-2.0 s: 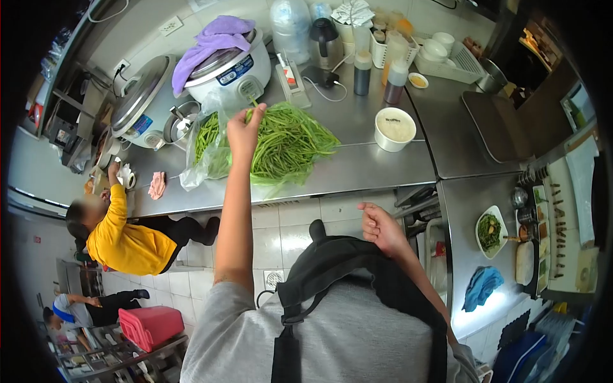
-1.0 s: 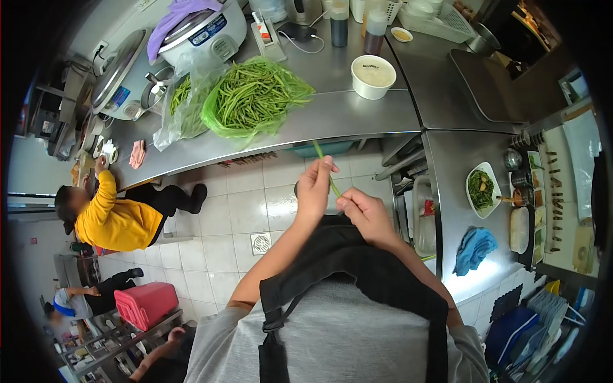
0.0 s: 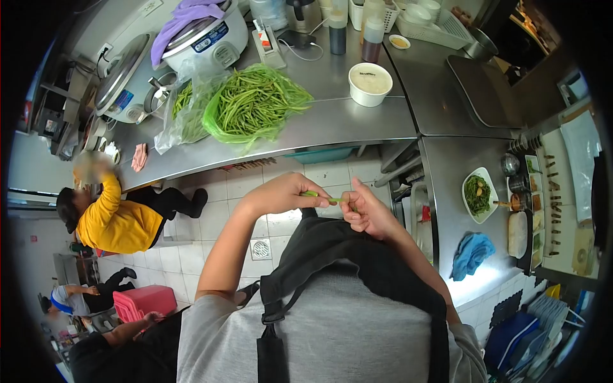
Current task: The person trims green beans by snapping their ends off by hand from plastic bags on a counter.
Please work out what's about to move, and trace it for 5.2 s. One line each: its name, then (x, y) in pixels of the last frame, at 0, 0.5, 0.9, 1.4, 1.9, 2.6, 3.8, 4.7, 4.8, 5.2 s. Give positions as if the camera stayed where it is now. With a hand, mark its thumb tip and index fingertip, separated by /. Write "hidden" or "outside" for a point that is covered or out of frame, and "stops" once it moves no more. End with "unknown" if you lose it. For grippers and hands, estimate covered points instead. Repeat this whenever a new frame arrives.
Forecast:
green bean: (324, 197) (315, 166) (300, 148) (188, 93) hidden hidden hidden hidden hidden hidden
green bean: hidden hidden hidden hidden hidden hidden (239, 74) (236, 84) (232, 86) (228, 83)
left hand: (327, 204)/(329, 198) (323, 172)/(327, 167) (306, 145)/(312, 143) (186, 97)/(193, 94) (187, 91)/(178, 81) (238, 106)/(236, 98) (235, 79)/(236, 75) (232, 75)/(229, 75) (231, 74)/(228, 74) (220, 71)/(225, 70)
right hand: (352, 183)/(348, 210) (340, 163)/(339, 177) (319, 141)/(317, 151) (276, 113)/(275, 113) (328, 60)/(341, 51) (379, 75)/(386, 85) (246, 69)/(245, 73) (243, 95)/(240, 96) (237, 95)/(233, 100) (232, 94)/(235, 101)

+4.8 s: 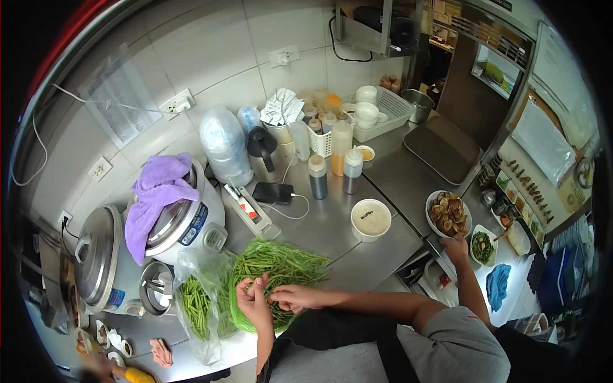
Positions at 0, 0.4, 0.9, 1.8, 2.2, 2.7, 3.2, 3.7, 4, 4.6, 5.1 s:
green bean: (264, 292) (260, 291) hidden hidden (277, 289) (272, 287) (282, 279) (267, 289) (272, 296) stops
left hand: (258, 280)/(252, 280) (245, 281)/(245, 275) (274, 284)/(278, 278) (262, 295)/(259, 286) (275, 293)/(272, 291) (268, 290)/(267, 284) (279, 287)/(278, 286) (261, 286)/(258, 285) (263, 290)/(251, 280) (269, 299)/(270, 293) (275, 300)/(274, 297)
right hand: (276, 301)/(272, 304) (273, 302)/(276, 306) (275, 317)/(278, 314) (287, 290)/(287, 287) (286, 292)/(284, 288) (278, 293)/(284, 290) (285, 264)/(283, 270) (275, 292)/(274, 304) (274, 298)/(279, 308) (276, 301)/(284, 312) (276, 295)/(281, 307)

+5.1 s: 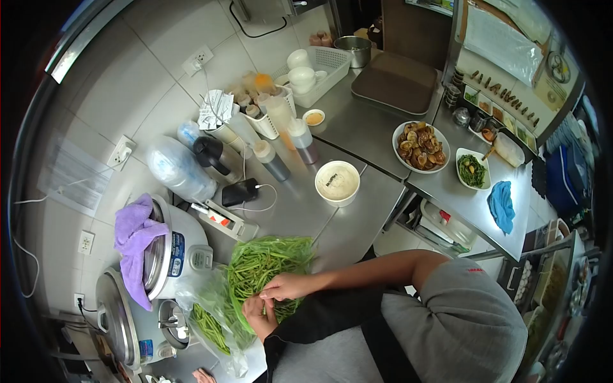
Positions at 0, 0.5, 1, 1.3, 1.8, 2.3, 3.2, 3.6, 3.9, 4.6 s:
green bean: (260, 296) (193, 332) hidden hidden hidden hidden hidden hidden hidden hidden
green bean: hidden hidden hidden hidden (259, 287) (250, 291) (238, 276) (225, 285) (231, 293) (247, 296)
left hand: (269, 299)/(266, 296) (198, 333)/(195, 330) (249, 299)/(244, 292) (264, 296)/(257, 292) (260, 292)/(255, 289) (251, 300)/(247, 296) (239, 289)/(236, 280) (234, 292)/(229, 284) (232, 296)/(225, 290) (243, 308)/(235, 300)
right hand: (262, 296)/(273, 305) (273, 288)/(279, 293) (282, 270)/(285, 272) (283, 274)/(280, 276) (266, 285)/(264, 280) (255, 284)/(261, 287) (239, 266)/(247, 271) (254, 274)/(256, 282) (252, 286)/(259, 293) (244, 287)/(254, 291)

